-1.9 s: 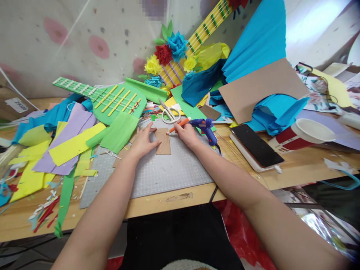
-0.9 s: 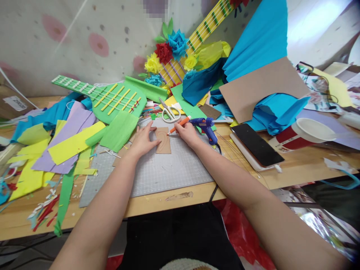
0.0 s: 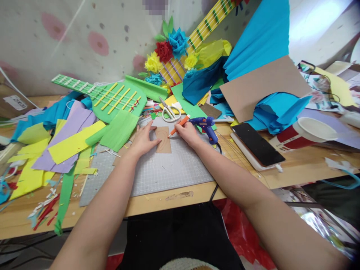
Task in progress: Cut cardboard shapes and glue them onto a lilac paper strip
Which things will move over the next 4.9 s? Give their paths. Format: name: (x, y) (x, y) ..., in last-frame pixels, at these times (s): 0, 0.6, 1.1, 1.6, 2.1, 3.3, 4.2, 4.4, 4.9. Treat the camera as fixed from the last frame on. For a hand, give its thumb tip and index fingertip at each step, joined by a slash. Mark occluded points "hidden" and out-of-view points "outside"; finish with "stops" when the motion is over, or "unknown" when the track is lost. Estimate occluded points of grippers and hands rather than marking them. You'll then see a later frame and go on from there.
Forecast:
orange pen: (179, 126) (179, 127) (179, 126) (178, 124) (175, 128) (176, 124) (173, 130) stops
left hand: (161, 140)/(155, 119) (161, 140)/(155, 119) (161, 140)/(155, 120) (160, 140)/(155, 121) (152, 131)/(149, 121) (159, 134)/(155, 127) (159, 139)/(158, 127) stops
right hand: (176, 126)/(176, 129) (175, 126)/(176, 128) (175, 127)/(176, 130) (174, 123)/(174, 126) (176, 131)/(169, 124) (170, 129)/(170, 121) (167, 130)/(170, 133) (165, 132)/(169, 133) (164, 133)/(168, 134)

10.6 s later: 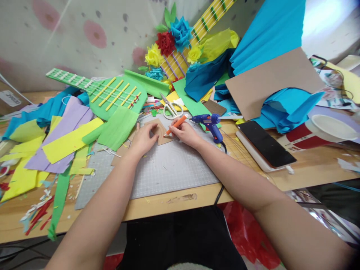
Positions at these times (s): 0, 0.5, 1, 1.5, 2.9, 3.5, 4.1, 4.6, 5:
small brown cardboard rectangle: (161, 132) (162, 133) (164, 135) (164, 135) (164, 135) (163, 141) stops
orange pen: (176, 125) (177, 124) (180, 123) (178, 125) (180, 123) (184, 120) (179, 124) stops
right hand: (169, 126)/(172, 128) (170, 125)/(173, 127) (174, 124)/(176, 126) (172, 127)/(174, 128) (174, 124)/(176, 126) (178, 120)/(180, 124) (174, 127)/(176, 128) stops

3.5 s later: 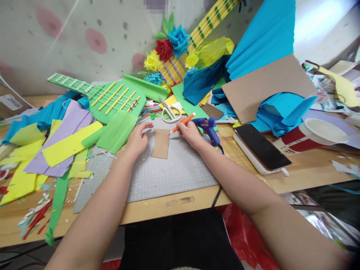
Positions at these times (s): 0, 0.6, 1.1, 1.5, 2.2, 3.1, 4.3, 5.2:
orange pen: (182, 123) (177, 128) (176, 129) (177, 128) (179, 126) (180, 124) (177, 127) (177, 127)
left hand: (145, 135)/(153, 125) (156, 140)/(159, 128) (157, 140)/(159, 128) (158, 140)/(159, 128) (157, 140)/(160, 128) (156, 139)/(157, 121) (158, 141)/(158, 123) (159, 140)/(158, 123)
right hand: (177, 123)/(178, 127) (172, 130)/(174, 132) (170, 132)/(173, 133) (172, 130)/(174, 131) (173, 127)/(175, 129) (173, 124)/(175, 127) (170, 127)/(173, 129) (171, 128)/(174, 130)

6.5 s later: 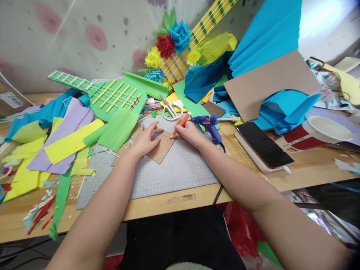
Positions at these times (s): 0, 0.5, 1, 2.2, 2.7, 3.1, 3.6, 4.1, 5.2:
small brown cardboard rectangle: (161, 148) (161, 148) (166, 140) (143, 120) (141, 119) (141, 120) (136, 119) (138, 120) (135, 129)
white-handled scissors: (170, 110) (170, 110) (170, 110) (170, 110) (167, 108) (165, 103) (163, 120) (157, 134) (165, 133)
left hand: (160, 139)/(160, 121) (157, 135)/(158, 119) (169, 147)/(161, 128) (149, 124)/(146, 123) (148, 123)/(144, 124) (146, 122)/(144, 122) (140, 122)/(137, 120) (142, 122)/(143, 120) (146, 126)/(144, 126)
right hand: (176, 128)/(177, 128) (174, 124)/(176, 127) (172, 129)/(178, 128) (176, 125)/(174, 126) (173, 110)/(171, 108) (164, 105)/(166, 105) (161, 129)/(168, 122) (151, 141)/(161, 137) (159, 126)/(161, 144)

